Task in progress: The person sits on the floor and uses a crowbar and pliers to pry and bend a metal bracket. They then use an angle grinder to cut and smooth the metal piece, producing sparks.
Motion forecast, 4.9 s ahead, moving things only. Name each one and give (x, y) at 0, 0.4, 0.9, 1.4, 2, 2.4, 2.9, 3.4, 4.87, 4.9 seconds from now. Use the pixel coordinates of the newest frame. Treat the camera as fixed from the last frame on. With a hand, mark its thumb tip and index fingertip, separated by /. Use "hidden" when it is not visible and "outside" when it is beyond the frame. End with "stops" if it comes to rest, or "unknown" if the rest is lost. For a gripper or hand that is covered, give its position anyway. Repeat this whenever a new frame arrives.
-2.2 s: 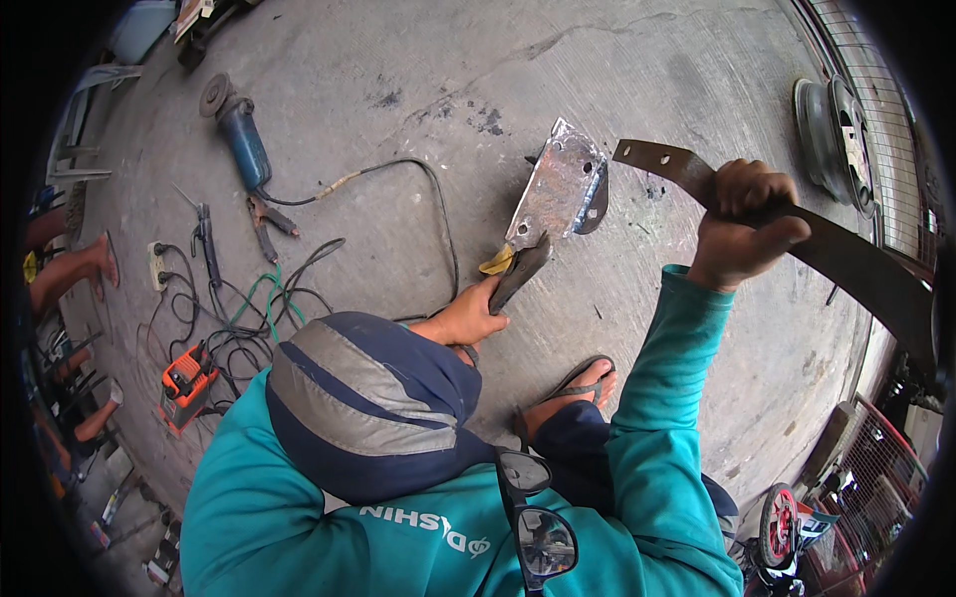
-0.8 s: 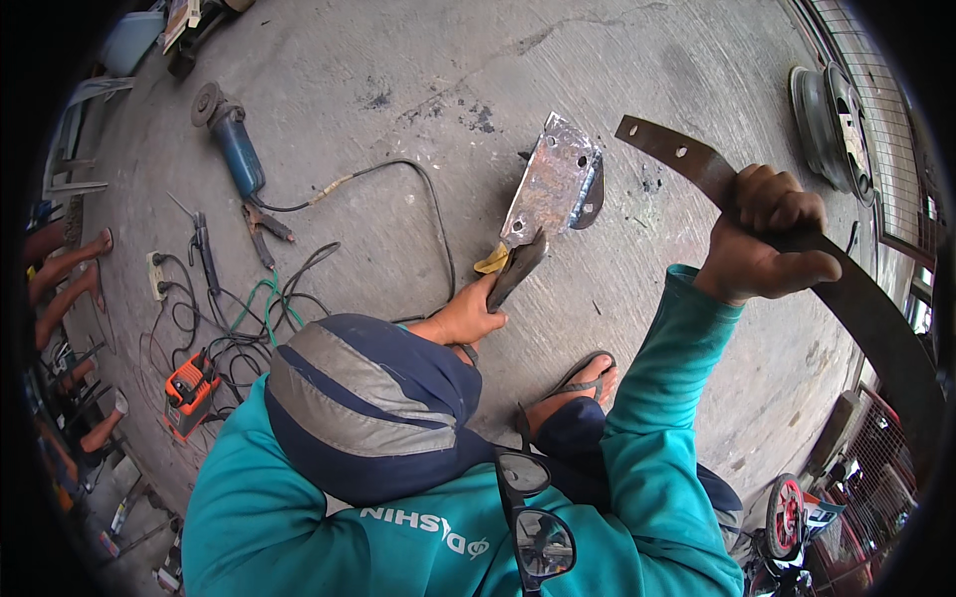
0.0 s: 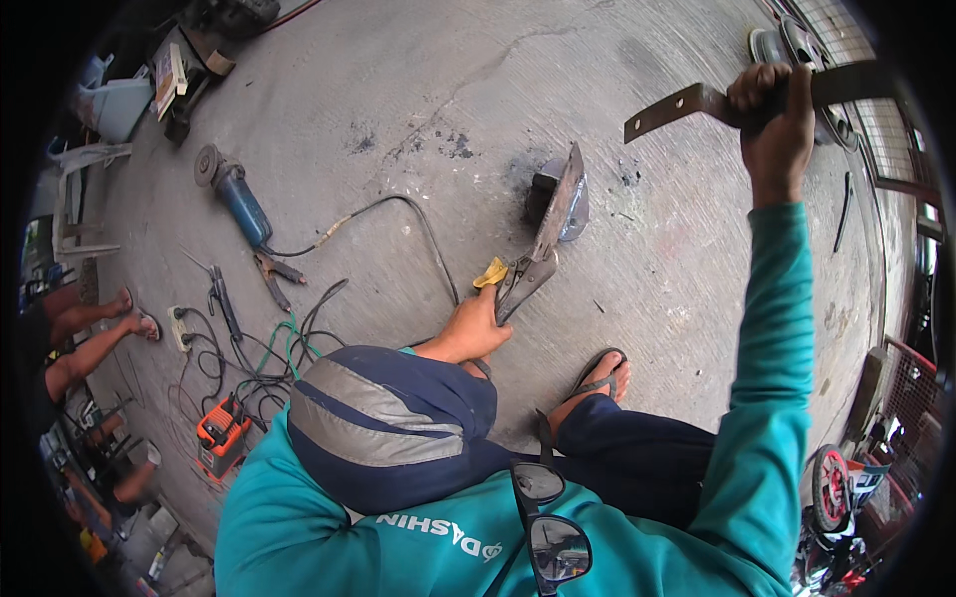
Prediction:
bent flat metal bar: (819, 87) (852, 168) (720, 275) (657, 290) (650, 318) (644, 336) (660, 305) (653, 275) (665, 279) (666, 278)
locking pliers: (523, 287) (490, 261) (446, 194) (522, 241) (532, 257) (534, 254) (538, 260) (550, 260) (541, 264) (540, 264)
welded metal bracket: (560, 200) (555, 193) (540, 190) (553, 147) (546, 166) stops
left hand: (505, 326)/(490, 293) (462, 306)/(448, 282) (406, 205)/(411, 191) (530, 288)/(521, 275) (539, 302)/(526, 285) (534, 303)/(512, 282) (539, 305)/(517, 287) (562, 307)/(527, 287) (545, 312)/(512, 284) (543, 312)/(511, 284)
right hand: (797, 68)/(764, 89) (872, 179)/(836, 168) (747, 285)/(724, 254) (655, 312)/(647, 304) (657, 305)/(640, 313) (639, 322)/(635, 331) (656, 301)/(654, 289) (648, 278)/(651, 269) (651, 273)/(657, 280) (654, 270)/(659, 278)

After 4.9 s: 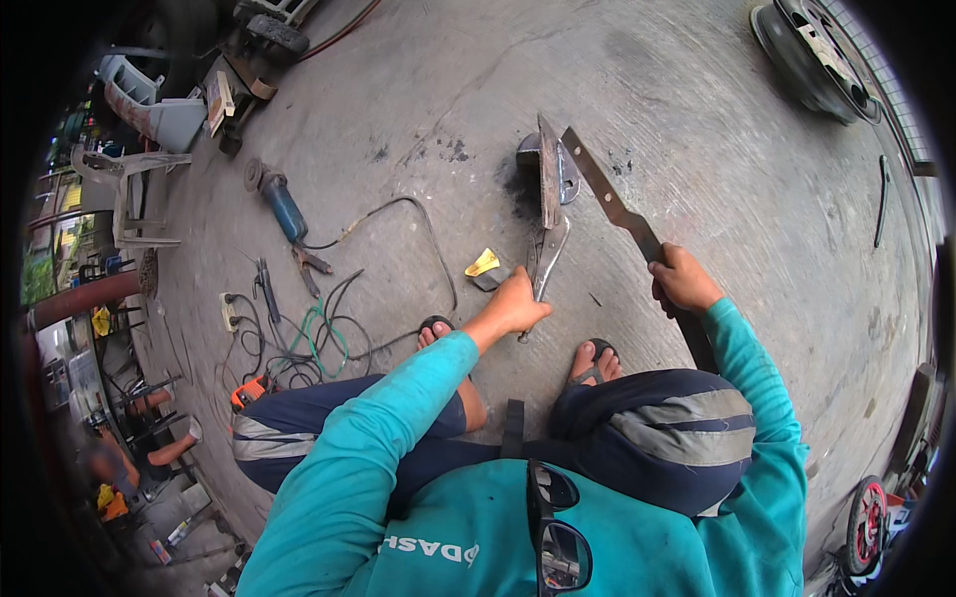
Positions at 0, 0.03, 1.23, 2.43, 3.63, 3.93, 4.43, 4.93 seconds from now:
bent flat metal bar: (666, 272) (667, 271) (657, 302) (717, 315) (834, 283) (832, 283) (835, 276) (781, 280)
locking pliers: (545, 260) (545, 260) (492, 244) (451, 223) (425, 255) (429, 254) (421, 239) (427, 236)
welded metal bracket: (548, 170) (548, 170) (532, 170) (521, 154) (521, 233) (525, 231) (529, 222) (535, 218)
left hand: (547, 306)/(519, 279) (545, 306)/(518, 279) (465, 281)/(461, 260) (444, 254)/(433, 236) (405, 267)/(400, 247) (397, 267)/(396, 245) (384, 256)/(374, 234) (392, 255)/(374, 230)
right hand: (650, 265)/(658, 273) (653, 262)/(661, 271) (638, 288)/(642, 292) (736, 311)/(703, 289) (813, 271)/(809, 268) (812, 271)/(808, 269) (829, 266)/(807, 262) (742, 263)/(743, 273)

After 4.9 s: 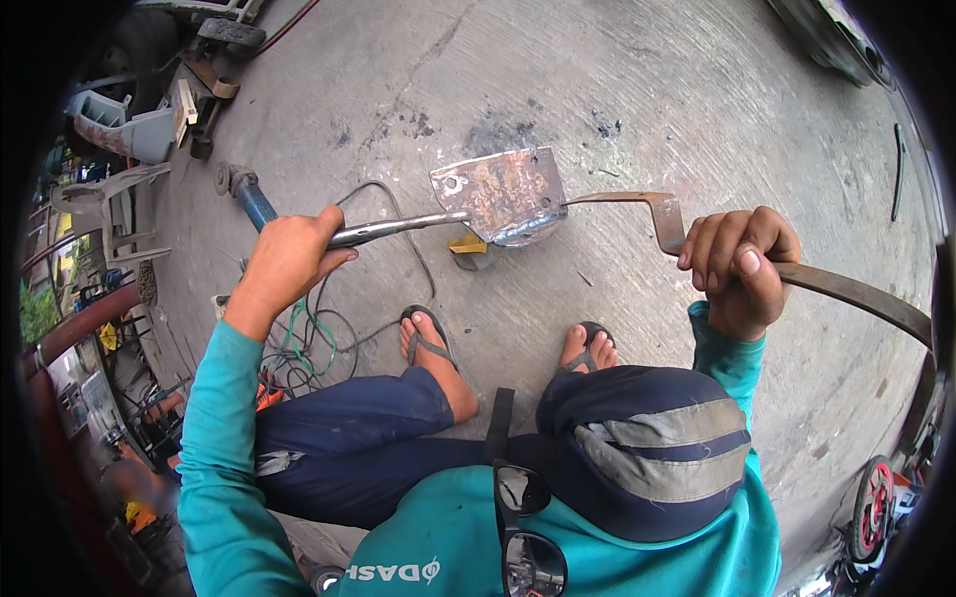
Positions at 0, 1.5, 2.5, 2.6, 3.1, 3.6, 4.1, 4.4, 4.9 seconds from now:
bent flat metal bar: (799, 276) (803, 276) (806, 315) (797, 295) (800, 301) (824, 325) (784, 276) (830, 319) (783, 275)
right hand: (750, 253)/(751, 262) (764, 263)/(756, 273) (763, 297)/(757, 297) (738, 278)/(736, 282) (750, 282)/(746, 284) (768, 291)/(759, 291) (729, 256)/(729, 271) (772, 282)/(765, 284) (736, 257)/(734, 267)

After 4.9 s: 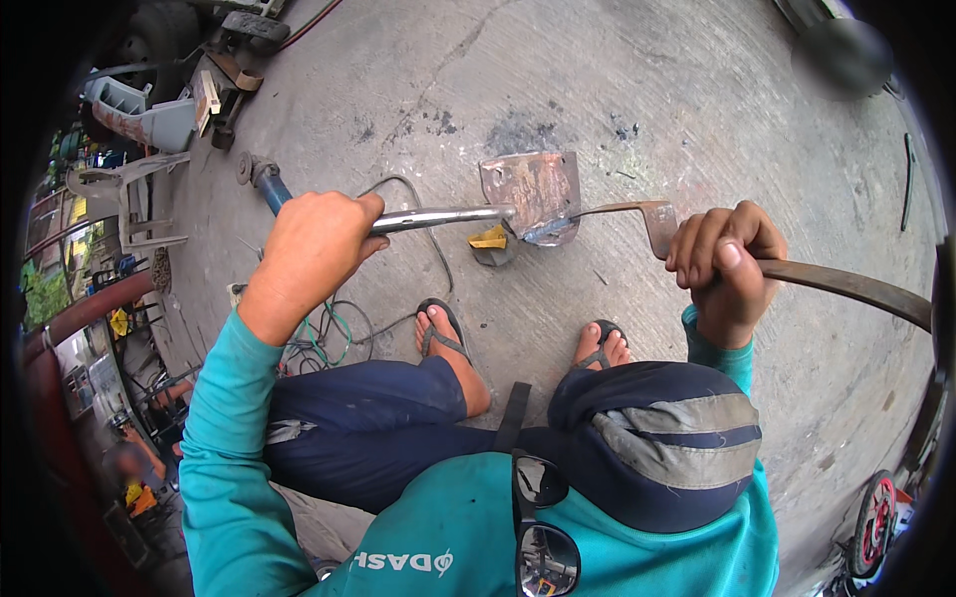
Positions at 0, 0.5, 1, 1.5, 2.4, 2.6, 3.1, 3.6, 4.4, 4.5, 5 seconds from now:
bent flat metal bar: (787, 272) (785, 276) (809, 285) (834, 303) (799, 291) (793, 273) (802, 287) (830, 304) (805, 283) (836, 305) (826, 307)
right hand: (742, 253)/(741, 265) (733, 246)/(732, 259) (759, 257)/(750, 267) (772, 263)/(762, 275) (748, 264)/(745, 272) (748, 251)/(740, 262) (752, 266)/(748, 271) (795, 279)/(776, 281) (767, 264)/(754, 270) (801, 279)/(780, 284) (781, 271)/(767, 278)

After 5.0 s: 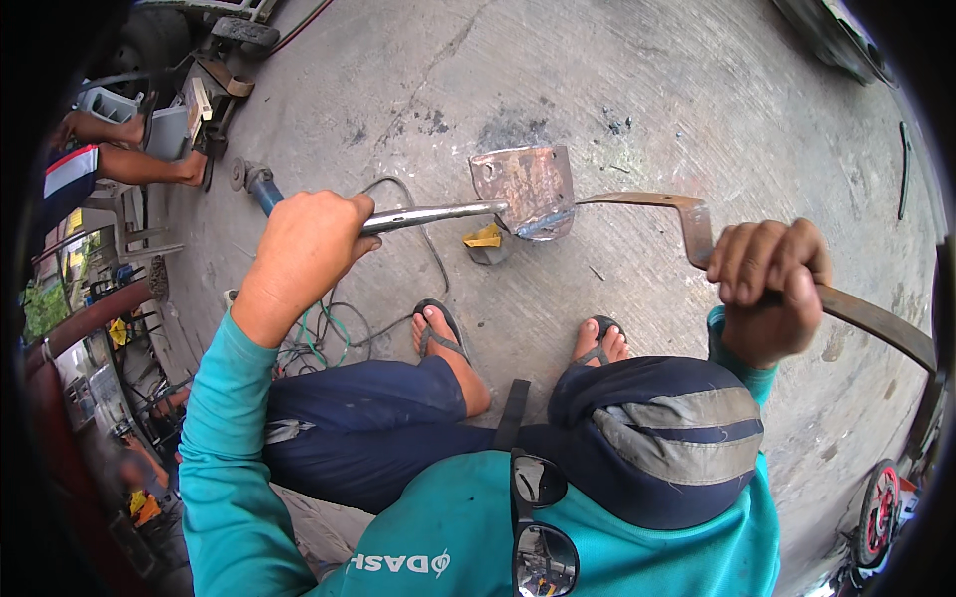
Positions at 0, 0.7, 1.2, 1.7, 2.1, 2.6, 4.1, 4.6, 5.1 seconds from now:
bent flat metal bar: (832, 301) (819, 283) (838, 309) (802, 267) (847, 261) (855, 297) (865, 314) (867, 304) (872, 298)
locking pliers: (412, 219) (411, 217) (407, 217) (413, 216) (390, 169) (382, 159) (387, 119) (408, 172) (604, 173)
welded metal bracket: (525, 191) (525, 191) (520, 187) (528, 194) (510, 141) (486, 123) (491, 87) (490, 99) (520, 96)
right hand: (786, 265)/(771, 271) (779, 254)/(766, 267) (787, 266)/(769, 276) (737, 229)/(737, 249) (800, 221)/(798, 245) (811, 254)/(807, 271) (840, 278)/(826, 287) (848, 271)/(832, 280) (849, 262)/(834, 276)

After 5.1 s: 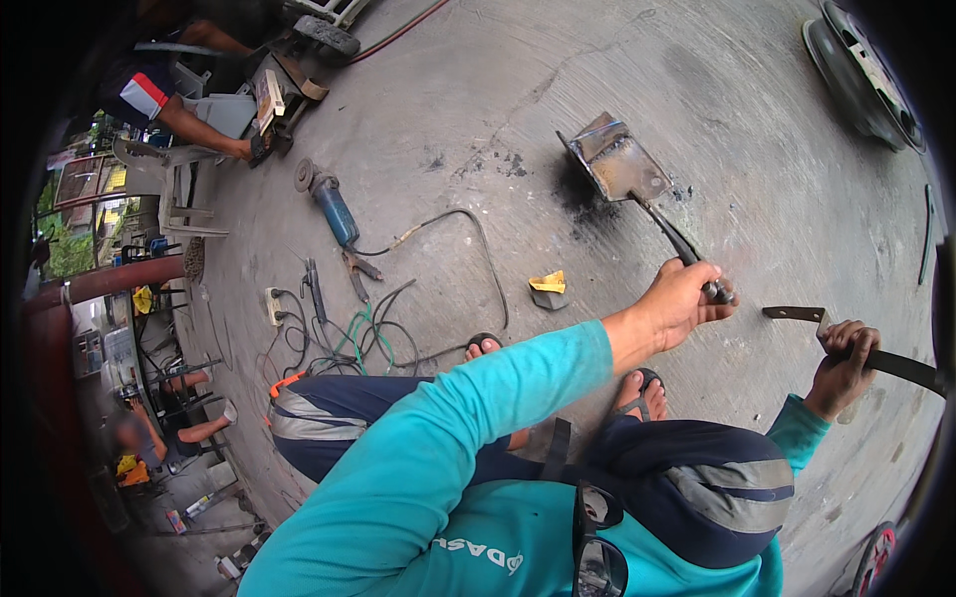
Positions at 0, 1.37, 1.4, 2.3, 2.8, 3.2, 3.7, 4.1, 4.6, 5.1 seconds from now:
bent flat metal bar: (884, 363) (880, 378) (880, 377) (881, 367) (878, 373) (877, 376) (877, 383) (801, 294) (773, 236) (775, 238)
locking pliers: (677, 242) (701, 190) (701, 191) (683, 198) (686, 187) (693, 193) (671, 171) (629, 116) (611, 125) (620, 129)
welded metal bracket: (612, 160) (589, 175) (589, 176) (579, 163) (581, 176) (588, 178) (584, 177) (554, 189) (532, 189) (547, 186)
left hand: (715, 268)/(723, 277) (736, 199)/(749, 205) (736, 199)/(749, 205) (722, 211)/(739, 225) (739, 213)/(739, 219) (748, 272)/(746, 257) (710, 187)/(714, 171) (646, 119)/(636, 96) (627, 75)/(616, 61) (660, 121)/(650, 107)
right hand: (867, 331)/(854, 343) (866, 348)/(850, 357) (866, 346)/(850, 357) (864, 336)/(849, 351) (861, 342)/(847, 354) (864, 347)/(848, 357) (862, 348)/(846, 356) (793, 298)/(796, 305) (768, 238)/(784, 219) (687, 105)/(670, 112)

